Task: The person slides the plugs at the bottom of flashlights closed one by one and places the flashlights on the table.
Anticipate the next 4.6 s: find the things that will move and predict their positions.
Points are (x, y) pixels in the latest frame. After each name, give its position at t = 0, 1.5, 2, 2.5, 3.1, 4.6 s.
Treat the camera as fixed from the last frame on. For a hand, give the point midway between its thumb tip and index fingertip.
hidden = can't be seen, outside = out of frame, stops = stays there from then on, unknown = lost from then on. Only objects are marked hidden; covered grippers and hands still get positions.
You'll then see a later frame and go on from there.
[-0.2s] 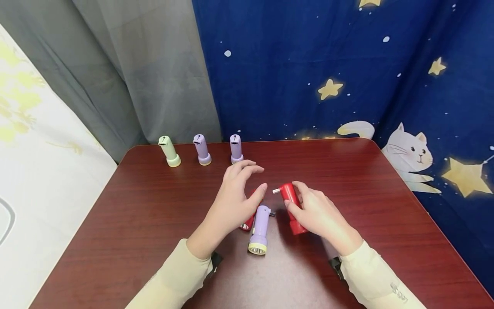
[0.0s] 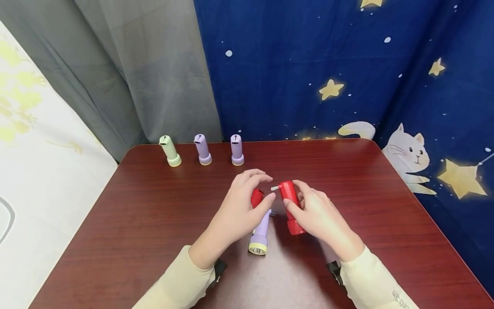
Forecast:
red flashlight: (292, 208) (270, 201) (268, 196) (268, 193) (269, 195) (271, 203)
left hand: (268, 190) (267, 194) (266, 190) (267, 192) (268, 196) (272, 202)
right hand: (286, 192) (274, 201) (273, 198) (272, 194) (269, 195) (273, 198)

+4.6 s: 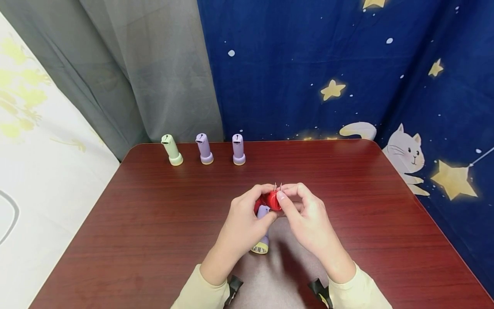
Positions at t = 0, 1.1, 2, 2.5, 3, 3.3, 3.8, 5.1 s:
right hand: (275, 197) (273, 198) (272, 201) (273, 207) (269, 209) (265, 206) (265, 201) (262, 190)

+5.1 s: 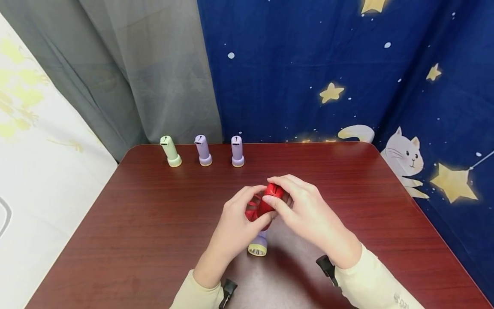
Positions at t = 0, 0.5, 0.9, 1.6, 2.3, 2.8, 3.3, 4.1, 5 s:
red flashlight: (269, 203) (281, 179) (283, 156) (266, 152) stops
purple flashlight: (261, 235) (261, 235) (261, 235) (261, 235) (261, 235) (264, 231) (266, 230) (267, 233) (273, 183)
left hand: (268, 202) (260, 208) (261, 212) (258, 212) (262, 225) (263, 238) (265, 246) (263, 247) (262, 200)
right hand: (262, 191) (266, 165) (267, 147) (255, 144) (261, 143) (261, 143) (262, 135) (267, 152) (274, 169)

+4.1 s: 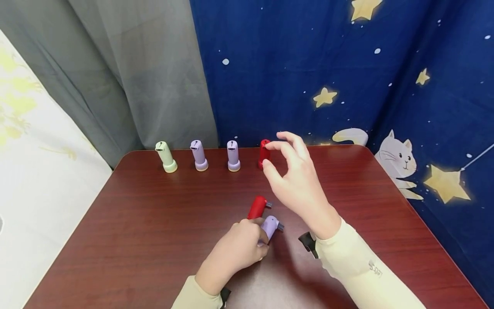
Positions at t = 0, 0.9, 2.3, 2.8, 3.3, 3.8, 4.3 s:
purple flashlight: (262, 236) (267, 186) (256, 188) (253, 197) (260, 202) (262, 190) (262, 189)
left hand: (259, 251) (258, 203) (253, 183) (242, 173) (248, 184) (261, 188) (263, 190)
right hand: (261, 156) (269, 172) (257, 184) (255, 184) (259, 187) (259, 193) (264, 183)

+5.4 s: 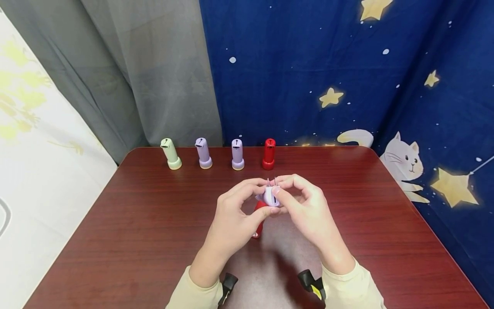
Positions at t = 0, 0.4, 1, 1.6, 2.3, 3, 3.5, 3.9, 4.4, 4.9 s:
left hand: (270, 203) (270, 203) (269, 201) (268, 200) (267, 199) (262, 202) (266, 195) (265, 193) (267, 195) (264, 197)
right hand: (269, 192) (270, 193) (268, 194) (267, 194) (267, 195) (256, 198) (268, 182) (264, 185) (267, 184) (262, 187)

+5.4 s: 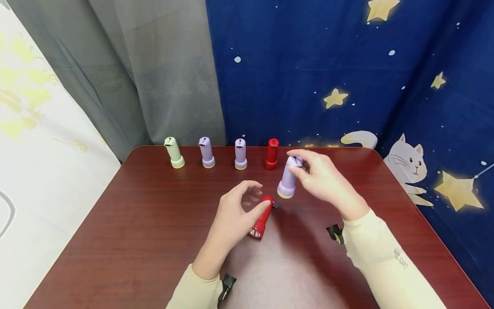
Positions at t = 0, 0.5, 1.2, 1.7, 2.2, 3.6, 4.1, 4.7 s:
purple flashlight: (289, 177) (301, 155) stops
red flashlight: (262, 218) (262, 218) (262, 218) (263, 216) (261, 215) (270, 206) (274, 212) (267, 207)
left hand: (262, 196) (256, 200) (254, 209) (258, 211) (256, 215) (266, 205) (270, 210) (262, 205)
right hand: (284, 162) (297, 141) (299, 142) (298, 140) (262, 180) (269, 195) (265, 206) (264, 203)

